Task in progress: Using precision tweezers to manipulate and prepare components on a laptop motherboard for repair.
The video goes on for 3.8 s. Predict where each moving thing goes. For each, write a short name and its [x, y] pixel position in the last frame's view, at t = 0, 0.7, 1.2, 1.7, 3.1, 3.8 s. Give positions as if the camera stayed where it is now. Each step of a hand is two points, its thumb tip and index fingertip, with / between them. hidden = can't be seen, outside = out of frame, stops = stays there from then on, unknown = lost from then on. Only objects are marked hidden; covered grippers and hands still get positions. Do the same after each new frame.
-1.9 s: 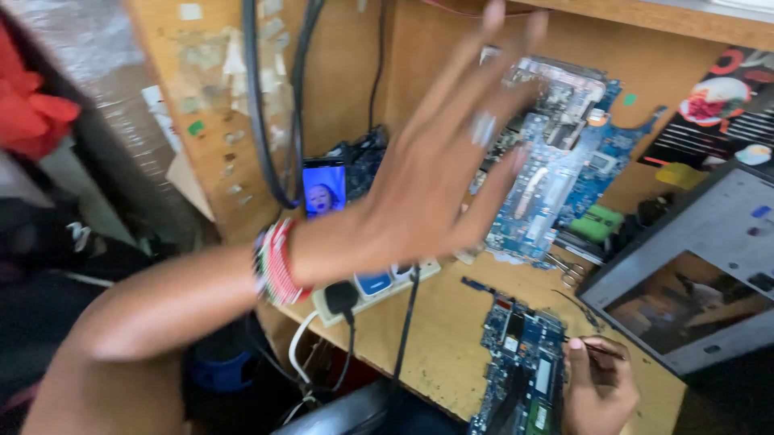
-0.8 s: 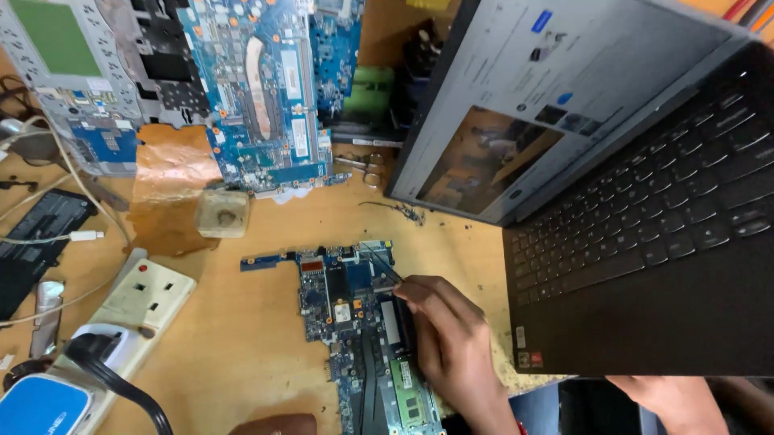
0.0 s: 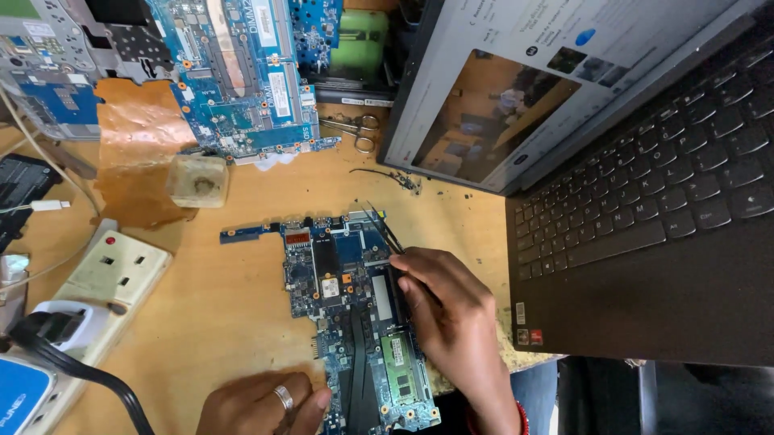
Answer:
black precision tweezers: [398, 251] [400, 259] [400, 261] [406, 283] [392, 317] [375, 304]
left hand: [326, 390]/[302, 416] [328, 390]/[300, 417] [334, 394]/[300, 418] [336, 394]/[301, 420] [339, 391]/[320, 410] [346, 396]/[330, 404]
right hand: [407, 279]/[394, 260] [408, 279]/[392, 261] [405, 282]/[395, 265] [400, 290]/[396, 273] [399, 337]/[408, 340] [386, 315]/[372, 321]

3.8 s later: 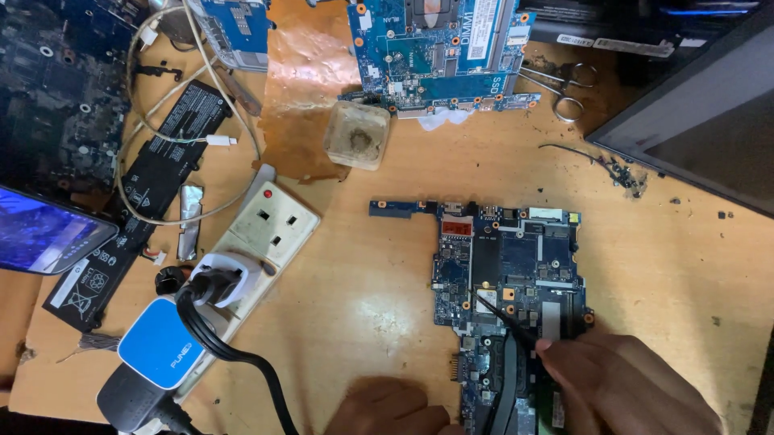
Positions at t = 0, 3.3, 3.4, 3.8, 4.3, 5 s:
black precision tweezers: [532, 342] [546, 288] [544, 329] [658, 365] [693, 351] [668, 387]
left hand: [471, 433]/outside outside/[435, 433] outside outside outside outside
right hand: [547, 364]/[524, 362] [571, 323]/[553, 292] [568, 348]/[542, 328] [646, 349]/[636, 340] [684, 353]/[701, 346] [638, 365]/[656, 360]

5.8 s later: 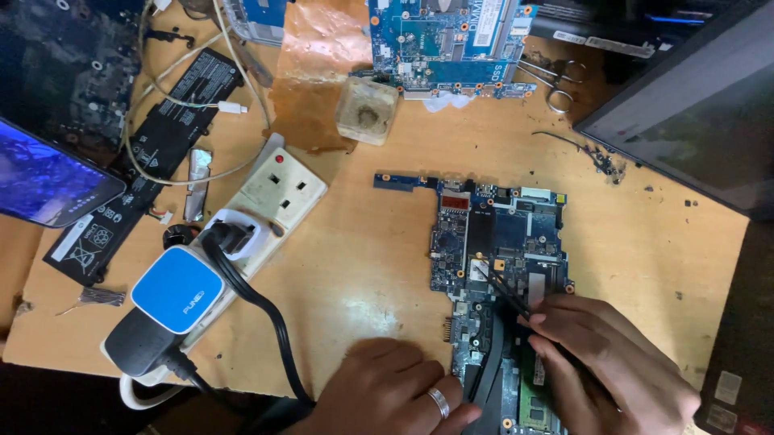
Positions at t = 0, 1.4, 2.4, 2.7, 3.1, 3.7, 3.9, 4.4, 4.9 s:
black precision tweezers: [532, 318] [516, 331] [515, 334] [536, 332] [550, 332] [532, 348] [532, 347] [527, 337] [518, 315]
right hand: [526, 332]/[521, 327] [511, 349]/[508, 342] [509, 350]/[506, 346] [537, 350]/[529, 338] [547, 345]/[536, 334] [530, 355]/[521, 359] [528, 356]/[520, 357] [521, 348]/[520, 348] [514, 341]/[508, 320]

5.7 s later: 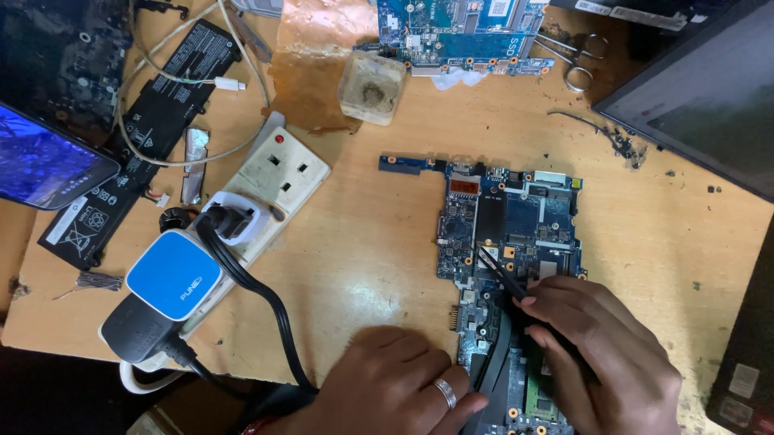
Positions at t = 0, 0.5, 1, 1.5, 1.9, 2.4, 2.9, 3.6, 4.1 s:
black precision tweezers: [532, 303] [530, 306] [531, 302] [529, 301] [530, 301] [530, 304] [533, 301] [756, 316] [722, 310]
right hand: [527, 329]/[520, 305] [527, 329]/[519, 307] [527, 328]/[519, 304] [525, 325]/[516, 306] [525, 325]/[519, 306] [529, 324]/[519, 312] [533, 324]/[524, 308] [726, 342]/[766, 316] [709, 317]/[728, 301]

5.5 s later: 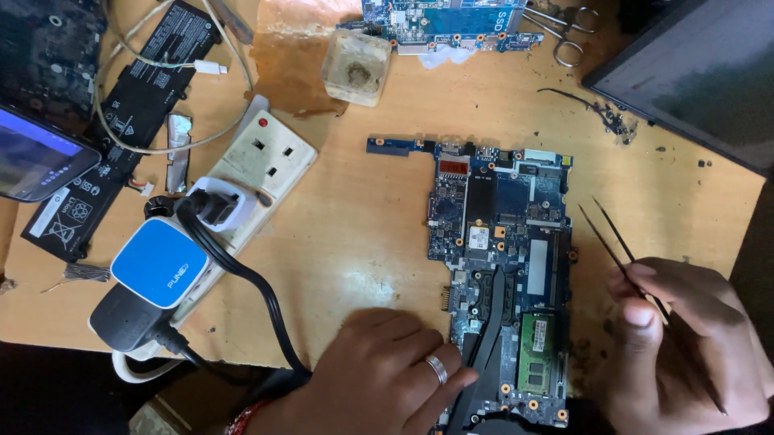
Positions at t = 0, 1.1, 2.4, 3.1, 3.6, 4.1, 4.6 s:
black precision tweezers: [647, 294] [652, 294] [661, 296] [679, 288] [670, 290] [659, 285] [657, 284]
left hand: [475, 375]/[445, 371] [461, 357]/[463, 348] [458, 351]/[452, 346] [457, 351]/[451, 347] [449, 349]/[441, 357] stops
right hand: [637, 299]/[637, 276] [639, 296]/[635, 268] [642, 283]/[647, 271] [661, 271]/[634, 279] [649, 271]/[623, 276] [641, 265]/[626, 260] [643, 263]/[623, 261]

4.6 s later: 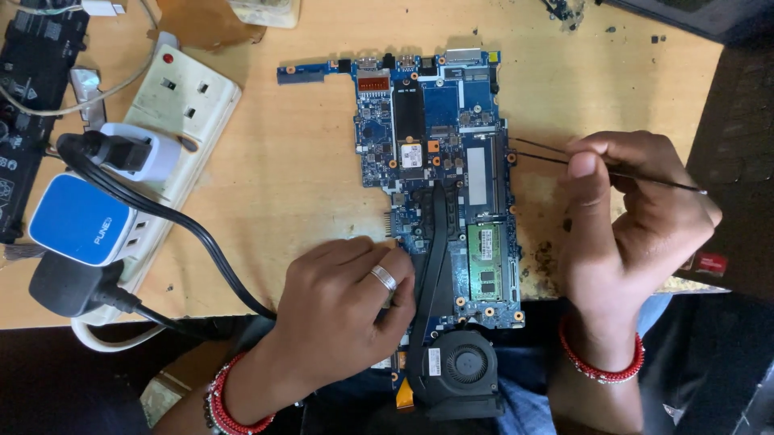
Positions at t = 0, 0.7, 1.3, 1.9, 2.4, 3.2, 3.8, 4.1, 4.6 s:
black precision tweezers: [608, 167] [607, 171] [612, 174] [589, 162] [573, 153] [569, 162] stops
left hand: [411, 272]/[402, 280] [407, 271]/[398, 281] [410, 272]/[400, 282] [408, 282]/[412, 273] [406, 293]/[413, 280] [407, 300]/[412, 283] stops

